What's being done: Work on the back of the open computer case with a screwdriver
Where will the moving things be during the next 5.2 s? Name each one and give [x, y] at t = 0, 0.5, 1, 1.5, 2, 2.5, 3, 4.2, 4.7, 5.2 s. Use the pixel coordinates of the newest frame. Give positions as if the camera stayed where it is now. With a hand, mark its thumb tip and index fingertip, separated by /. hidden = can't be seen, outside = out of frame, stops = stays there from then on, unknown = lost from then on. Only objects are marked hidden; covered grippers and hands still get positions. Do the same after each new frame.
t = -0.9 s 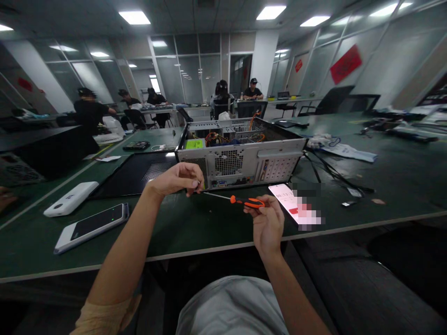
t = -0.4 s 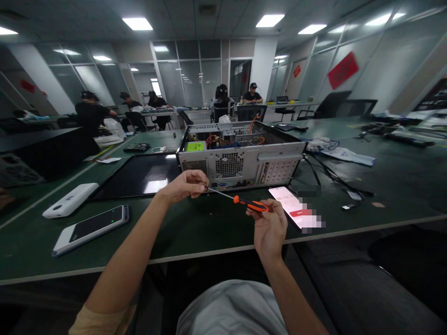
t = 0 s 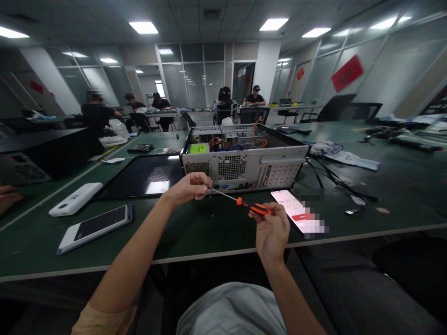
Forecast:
orange and black screwdriver: [242, 202] [242, 202] [240, 201] [226, 201] [217, 193] [215, 189] [215, 186] [210, 187] stops
left hand: [207, 190]/[207, 186] [207, 191]/[208, 187] [207, 190]/[208, 186] [205, 176]/[207, 172] [212, 168]/[213, 167] [213, 168]/[214, 164] [214, 169]/[215, 164] [210, 176]/[216, 178] stops
right hand: [264, 213]/[267, 208] [264, 212]/[267, 208] [263, 213]/[266, 208] [238, 226]/[244, 217] [222, 220]/[218, 213] [218, 215]/[212, 208] [218, 210]/[213, 204] [209, 208]/[212, 192] [204, 205]/[212, 205] [207, 206]/[207, 197]

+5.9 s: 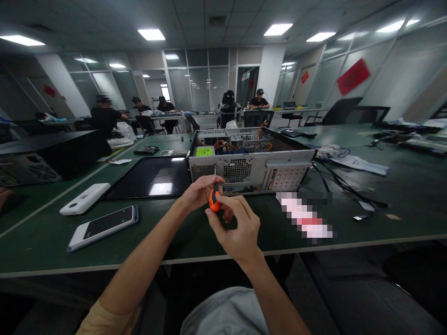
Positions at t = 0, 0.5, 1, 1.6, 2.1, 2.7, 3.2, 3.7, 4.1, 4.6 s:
right hand: [212, 210]/[216, 201] [215, 207]/[223, 203] [215, 209]/[222, 207] [217, 209]/[216, 202] [214, 209]/[214, 193] [211, 209]/[217, 193] [208, 206]/[224, 213] [210, 202]/[222, 219] [211, 205]/[223, 195] [212, 208]/[214, 199]

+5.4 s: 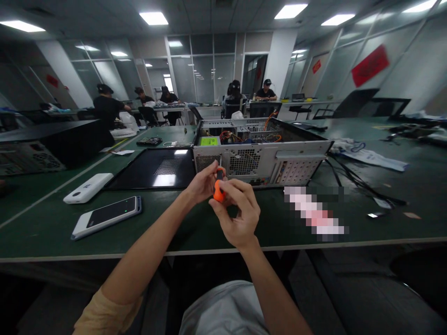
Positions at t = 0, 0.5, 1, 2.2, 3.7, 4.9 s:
left hand: [218, 155]/[222, 173] [221, 165]/[223, 174] [222, 171]/[215, 171] [226, 176]/[224, 169] [227, 176]/[233, 164] [229, 178]/[235, 162]
right hand: [213, 200]/[219, 186] [218, 200]/[224, 182] [225, 200]/[228, 187] [217, 201]/[221, 190] [227, 201]/[227, 187] [229, 203]/[225, 190]

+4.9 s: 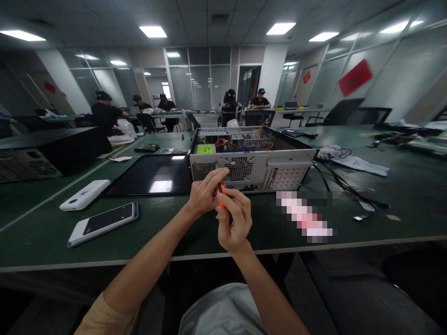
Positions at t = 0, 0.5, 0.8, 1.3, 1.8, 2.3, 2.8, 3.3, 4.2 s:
left hand: [222, 184]/[228, 169] [218, 181]/[227, 171] [219, 183]/[225, 169] [220, 183]/[229, 173] [224, 184]/[229, 172] [221, 183]/[228, 173] [223, 183]/[224, 174] [224, 181]/[227, 175] [219, 180]/[221, 174]
right hand: [222, 208]/[217, 196] [223, 206]/[231, 191] [217, 207]/[223, 196] [218, 208]/[216, 197] [216, 204]/[228, 196] [223, 207]/[221, 189] [221, 205]/[232, 192] [216, 209]/[218, 192] [222, 207]/[238, 189]

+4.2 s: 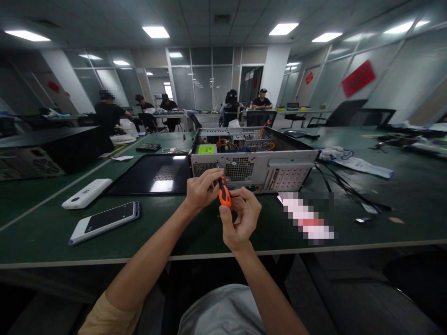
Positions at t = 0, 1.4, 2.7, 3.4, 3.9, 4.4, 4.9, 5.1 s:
left hand: [221, 181]/[222, 174] [220, 184]/[231, 170] [222, 182]/[226, 173] [221, 181]/[229, 172] [222, 183]/[230, 168] [224, 181]/[225, 171] [220, 181]/[216, 180] [221, 181]/[218, 178]
right hand: [223, 207]/[240, 190] [226, 209]/[222, 196] [222, 209]/[214, 200] [218, 211]/[214, 196] [221, 209]/[226, 196] [215, 209]/[219, 200] [229, 197]/[232, 178] [234, 196]/[224, 184]

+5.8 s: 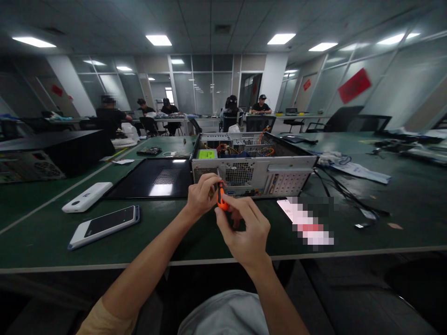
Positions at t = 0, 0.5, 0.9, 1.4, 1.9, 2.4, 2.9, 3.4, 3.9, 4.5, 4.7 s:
left hand: [220, 187]/[220, 180] [222, 188]/[219, 185] [223, 189]/[222, 182] [222, 188]/[225, 179] [220, 186]/[229, 176] [218, 185]/[228, 173] [221, 188]/[227, 174] [227, 187]/[218, 184] [222, 186]/[215, 183] [219, 185]/[217, 182] [223, 187]/[220, 183]
right hand: [222, 209]/[221, 199] [227, 202]/[233, 210] [228, 205]/[235, 201] [225, 205]/[233, 207] [229, 199]/[231, 218] [228, 199]/[224, 217] [220, 208]/[226, 204] [217, 202]/[220, 219] [223, 197]/[212, 206] [227, 200]/[216, 210] [235, 201]/[224, 211]

